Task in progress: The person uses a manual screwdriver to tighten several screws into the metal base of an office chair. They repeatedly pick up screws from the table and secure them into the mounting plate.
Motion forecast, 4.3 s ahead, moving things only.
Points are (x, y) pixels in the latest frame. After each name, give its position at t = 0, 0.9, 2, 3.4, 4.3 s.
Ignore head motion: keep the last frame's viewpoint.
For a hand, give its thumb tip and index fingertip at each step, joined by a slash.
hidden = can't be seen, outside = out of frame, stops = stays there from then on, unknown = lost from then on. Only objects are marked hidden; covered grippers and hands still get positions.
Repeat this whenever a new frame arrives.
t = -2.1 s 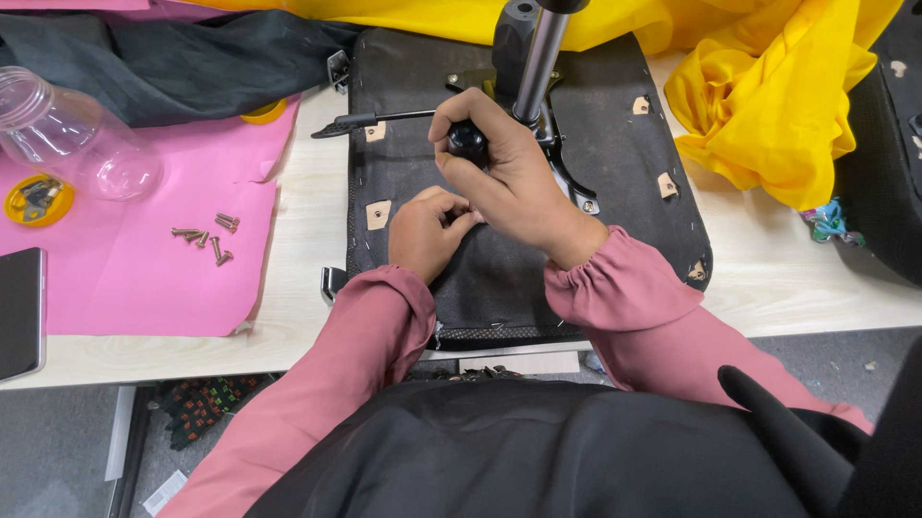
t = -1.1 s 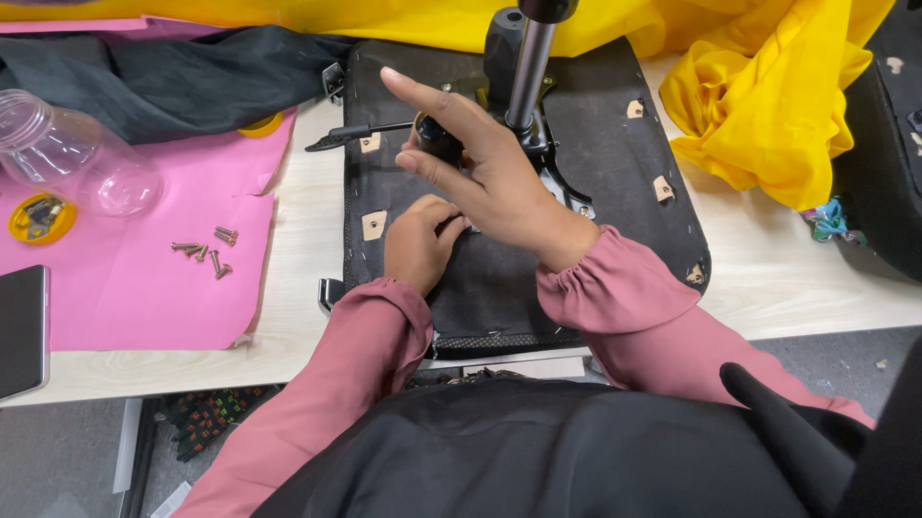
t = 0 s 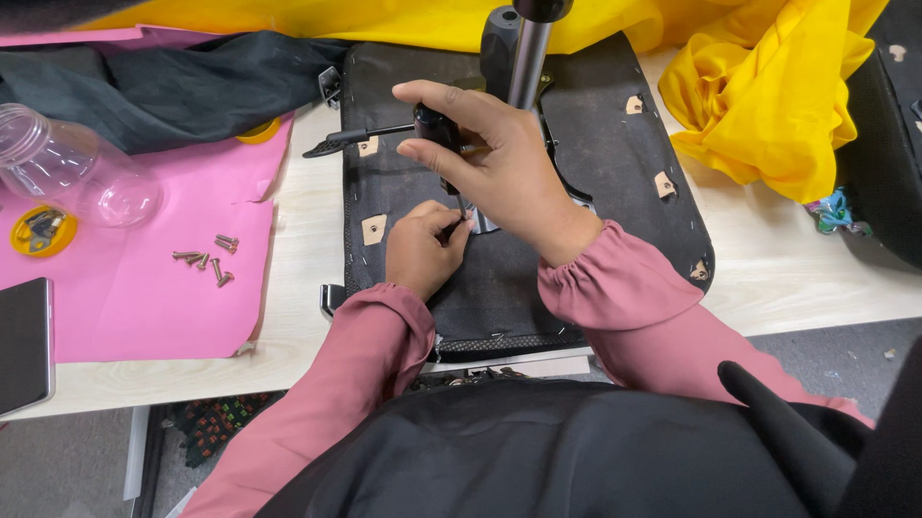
black-handled screwdriver: (445, 155) (443, 150) (447, 144) (458, 150) (467, 139)
left hand: (472, 223)/(469, 218) (472, 220)/(468, 218) (470, 186)/(444, 162) (482, 166)/(449, 137) (491, 156)/(448, 138)
right hand: (404, 153)/(399, 87) (422, 136)/(406, 67) (409, 141)/(407, 72) (444, 125)/(424, 79) (442, 132)/(440, 85)

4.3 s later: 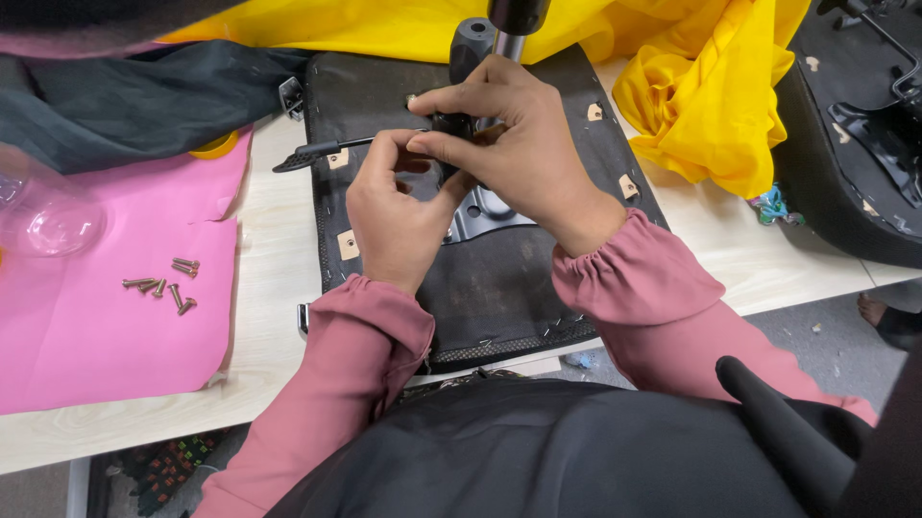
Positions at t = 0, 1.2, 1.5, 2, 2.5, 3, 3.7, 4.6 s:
black-handled screwdriver: (448, 150) (446, 146) (453, 157) (441, 161) (454, 165) (459, 169) (451, 171) (438, 162)
left hand: (473, 166)/(428, 149) (448, 165)/(442, 137) (468, 213)/(450, 201) (461, 226)/(448, 226) (461, 226)/(447, 226) (461, 229)/(446, 226) (462, 229)/(448, 225) (456, 189)/(441, 177)
right hand: (423, 143)/(419, 97) (433, 137)/(412, 88) (413, 140)/(409, 93) (426, 146)/(394, 102) (445, 127)/(423, 115) (450, 152)/(430, 103) (440, 150)/(411, 107) (440, 134)/(402, 81)

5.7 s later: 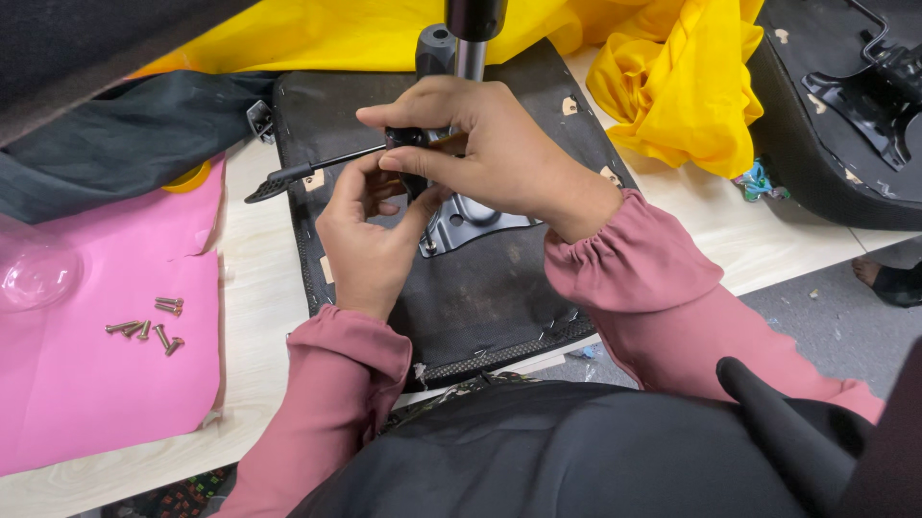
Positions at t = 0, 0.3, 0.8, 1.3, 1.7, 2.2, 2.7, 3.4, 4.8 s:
left hand: (441, 190)/(408, 168) (426, 185)/(401, 169) (437, 206)/(415, 183) (440, 249)/(426, 232) (440, 246)/(428, 241) (438, 243)/(428, 239) (433, 237)/(425, 236) (450, 203)/(423, 196) (421, 210)/(412, 185)
right hand: (397, 163)/(369, 114) (390, 168)/(365, 120) (381, 180)/(358, 142) (399, 149)/(364, 99) (369, 181)/(355, 141) (390, 179)/(345, 123) (375, 191)/(353, 127) (391, 174)/(392, 137) (394, 176)/(366, 143)

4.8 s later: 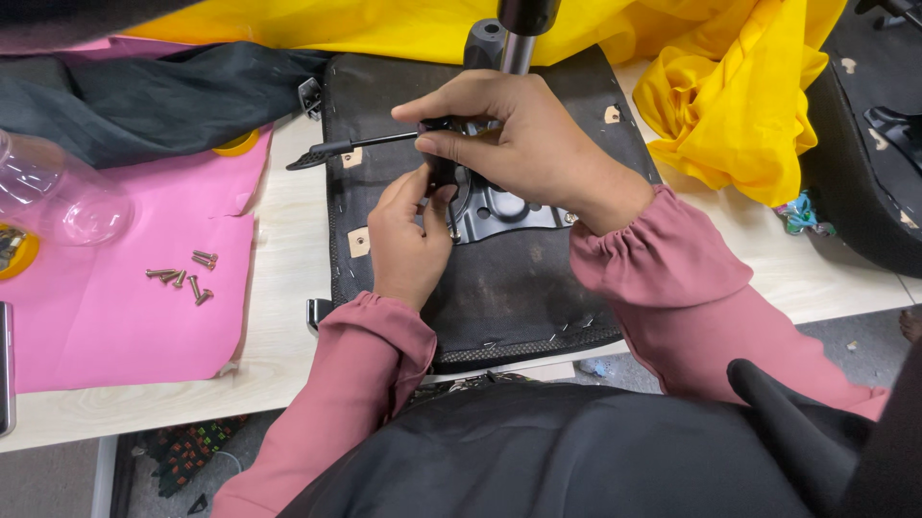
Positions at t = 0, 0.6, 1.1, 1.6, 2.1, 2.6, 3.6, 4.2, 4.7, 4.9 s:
left hand: (446, 189)/(440, 164) (470, 177)/(440, 154) (450, 174)/(452, 155) (436, 182)/(448, 161) (461, 178)/(439, 161) (463, 177)/(434, 155) (449, 173)/(451, 145) (443, 167)/(450, 138) (455, 171)/(437, 154) (446, 168)/(449, 146)
right hand: (425, 146)/(403, 112) (427, 141)/(418, 94) (439, 133)/(426, 86) (420, 125)/(399, 83) (429, 131)/(411, 90) (437, 125)/(416, 90) (444, 130)/(438, 101) (431, 134)/(418, 93) (422, 148)/(395, 100) (423, 145)/(409, 99)

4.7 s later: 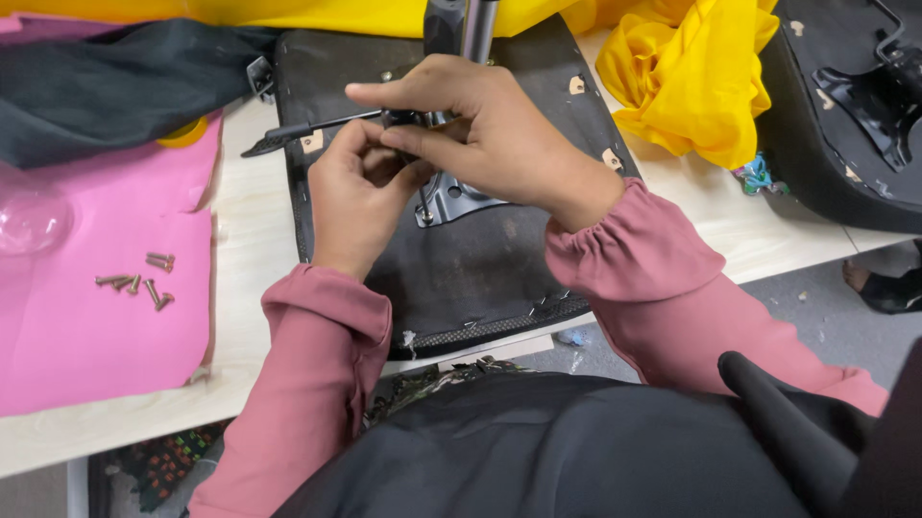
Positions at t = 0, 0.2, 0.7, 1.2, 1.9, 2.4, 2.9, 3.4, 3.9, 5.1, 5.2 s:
black-handled screwdriver: (409, 147) (412, 141) (401, 130) (403, 144) (411, 139) (410, 145) (397, 161) (400, 146) (398, 164) stops
left hand: (429, 161)/(408, 144) (419, 158)/(420, 135) (422, 151)/(410, 140) (434, 137)/(402, 122) (416, 154)/(399, 109) (414, 152)/(412, 117) (410, 157)/(400, 151) (421, 157)/(408, 137) (424, 170)/(413, 151) (412, 168)/(383, 152) (402, 163)/(380, 145)
right hand: (391, 140)/(357, 89) (392, 135)/(372, 86) (388, 107)/(363, 67) (372, 125)/(363, 99) (403, 120)/(375, 78) (387, 137)/(362, 84) (365, 153)/(342, 111) (391, 115)/(357, 75) (371, 157)/(349, 127) (355, 161)/(347, 115) (357, 158)/(342, 112)

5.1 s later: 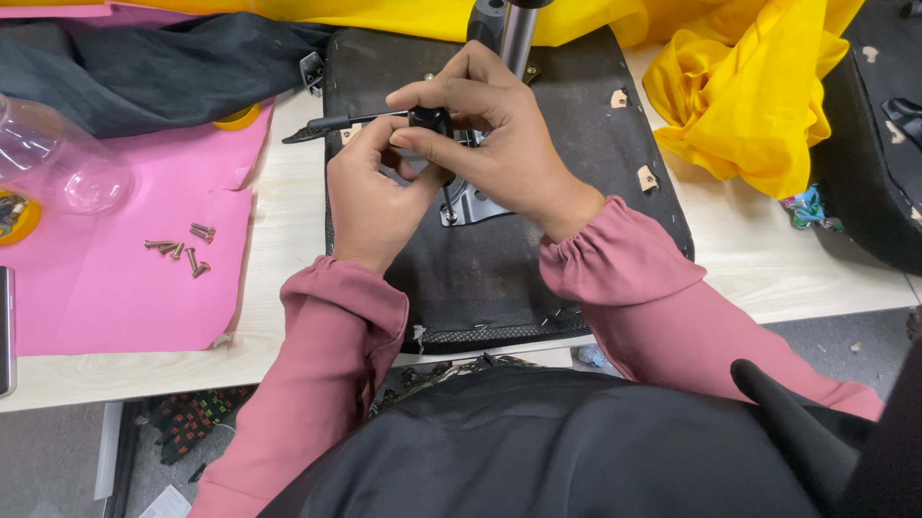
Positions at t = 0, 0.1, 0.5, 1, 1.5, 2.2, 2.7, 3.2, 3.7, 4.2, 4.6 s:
black-handled screwdriver: (436, 150) (435, 149) (436, 149) (442, 138) (431, 142) (433, 134) (433, 140) (433, 146) (436, 138) (456, 132) (456, 136)
left hand: (452, 159)/(427, 141) (443, 153)/(425, 135) (448, 157)/(436, 139) (449, 149)/(446, 133) (451, 157)/(433, 145) (456, 163)/(450, 149) (449, 155)/(426, 147) (462, 154)/(435, 134) (455, 149)/(445, 136) (458, 155)/(456, 131) (447, 151)/(462, 130)
right hand: (401, 145)/(398, 101) (402, 143)/(394, 98) (420, 130)/(395, 97) (421, 131)/(406, 79) (402, 144)/(390, 98) (403, 143)/(395, 106) (404, 147)/(394, 113) (406, 151)/(394, 121) (426, 135)/(398, 95) (415, 144)/(416, 113) (446, 125)/(414, 70)

